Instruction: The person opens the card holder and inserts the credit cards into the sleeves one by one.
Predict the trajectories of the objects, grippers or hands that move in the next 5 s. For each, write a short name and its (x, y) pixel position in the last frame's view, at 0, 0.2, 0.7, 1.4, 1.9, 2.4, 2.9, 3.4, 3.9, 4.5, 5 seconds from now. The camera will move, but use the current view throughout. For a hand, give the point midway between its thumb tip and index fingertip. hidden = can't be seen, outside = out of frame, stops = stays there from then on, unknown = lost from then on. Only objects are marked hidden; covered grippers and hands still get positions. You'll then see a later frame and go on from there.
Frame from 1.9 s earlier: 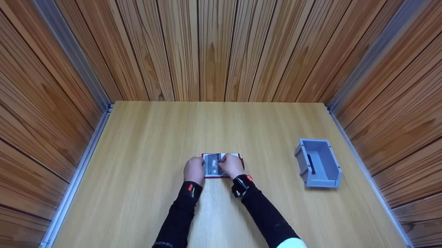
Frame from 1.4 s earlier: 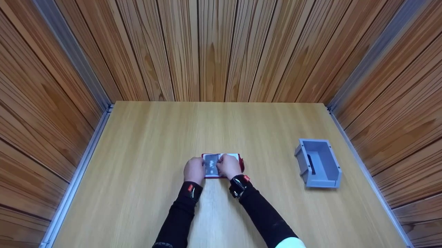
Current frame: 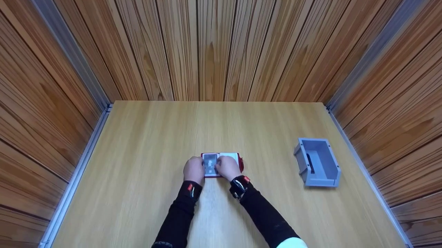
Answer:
right hand: (220, 165) (222, 162) (234, 156) (235, 157) (236, 158) (236, 160) (235, 161) (235, 157) (230, 156) (224, 160) (222, 162)

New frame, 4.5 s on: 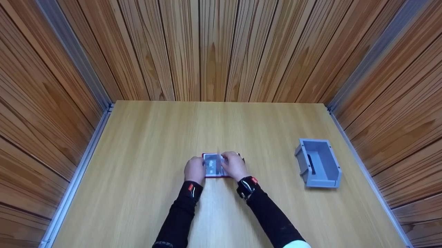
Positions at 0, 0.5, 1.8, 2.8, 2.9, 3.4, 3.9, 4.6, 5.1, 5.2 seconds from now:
right hand: (225, 160) (223, 162) (220, 165) (221, 165) (221, 165) (226, 160) (268, 150) (316, 153) (321, 162) (320, 163)

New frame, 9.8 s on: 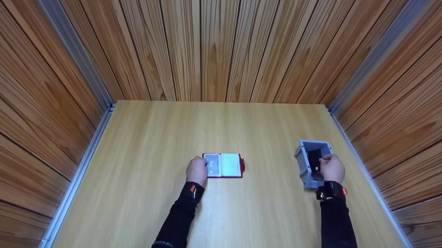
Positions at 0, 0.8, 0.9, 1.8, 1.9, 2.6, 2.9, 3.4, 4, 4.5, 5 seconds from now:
black credit card: (315, 161) (318, 146) (316, 144) (276, 145) (271, 145) (242, 154) (233, 160) (228, 165) (227, 165) (226, 164) (223, 164)
right hand: (326, 160) (330, 145) (328, 144) (287, 143) (281, 143) (252, 151) (242, 155) (235, 160) (234, 160) (233, 160) (231, 159)

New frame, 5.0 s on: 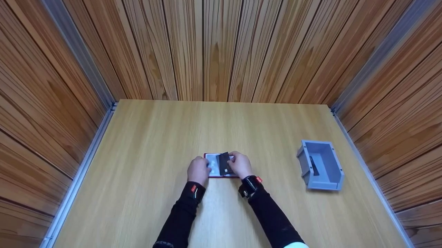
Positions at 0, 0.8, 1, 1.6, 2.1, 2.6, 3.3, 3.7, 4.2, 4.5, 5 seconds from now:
black credit card: (224, 164) (220, 164) (219, 164) (215, 164) stops
right hand: (233, 159) (229, 160) (228, 161) (225, 162) (224, 163) (224, 162) (240, 156) (240, 157) stops

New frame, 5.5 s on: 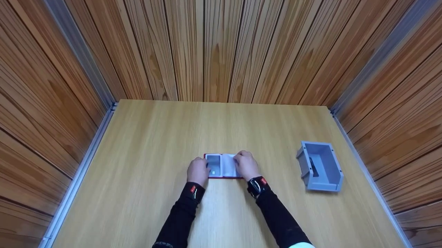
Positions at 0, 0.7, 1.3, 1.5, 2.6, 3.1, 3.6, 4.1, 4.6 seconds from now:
right hand: (239, 161) (235, 158) (225, 160) (223, 160) (219, 161) stops

